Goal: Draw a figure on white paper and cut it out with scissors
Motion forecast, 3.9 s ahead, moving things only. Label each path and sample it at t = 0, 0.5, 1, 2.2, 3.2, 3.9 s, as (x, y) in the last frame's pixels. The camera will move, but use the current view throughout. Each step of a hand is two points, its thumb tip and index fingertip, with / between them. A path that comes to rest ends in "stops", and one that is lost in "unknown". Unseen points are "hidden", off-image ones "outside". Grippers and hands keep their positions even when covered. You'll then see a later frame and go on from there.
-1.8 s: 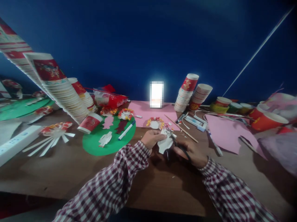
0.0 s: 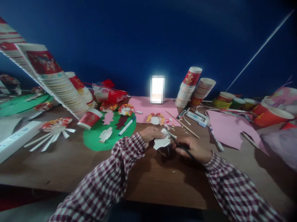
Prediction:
white paper figure cutout: (162, 141) (163, 141) (163, 141) (161, 143) (161, 126) (161, 128)
black-handled scissors: (178, 144) (178, 144) (178, 143) (178, 144) (177, 135) (176, 136)
left hand: (168, 136)/(166, 138) (168, 137)/(167, 138) (169, 137)/(167, 138) (168, 139)/(166, 140) (169, 125)/(167, 124) (171, 129)/(167, 126)
right hand: (176, 150)/(174, 150) (175, 150)/(174, 151) (176, 150)/(175, 151) (177, 152)/(176, 153) (172, 142)/(171, 142) (171, 143)/(168, 141)

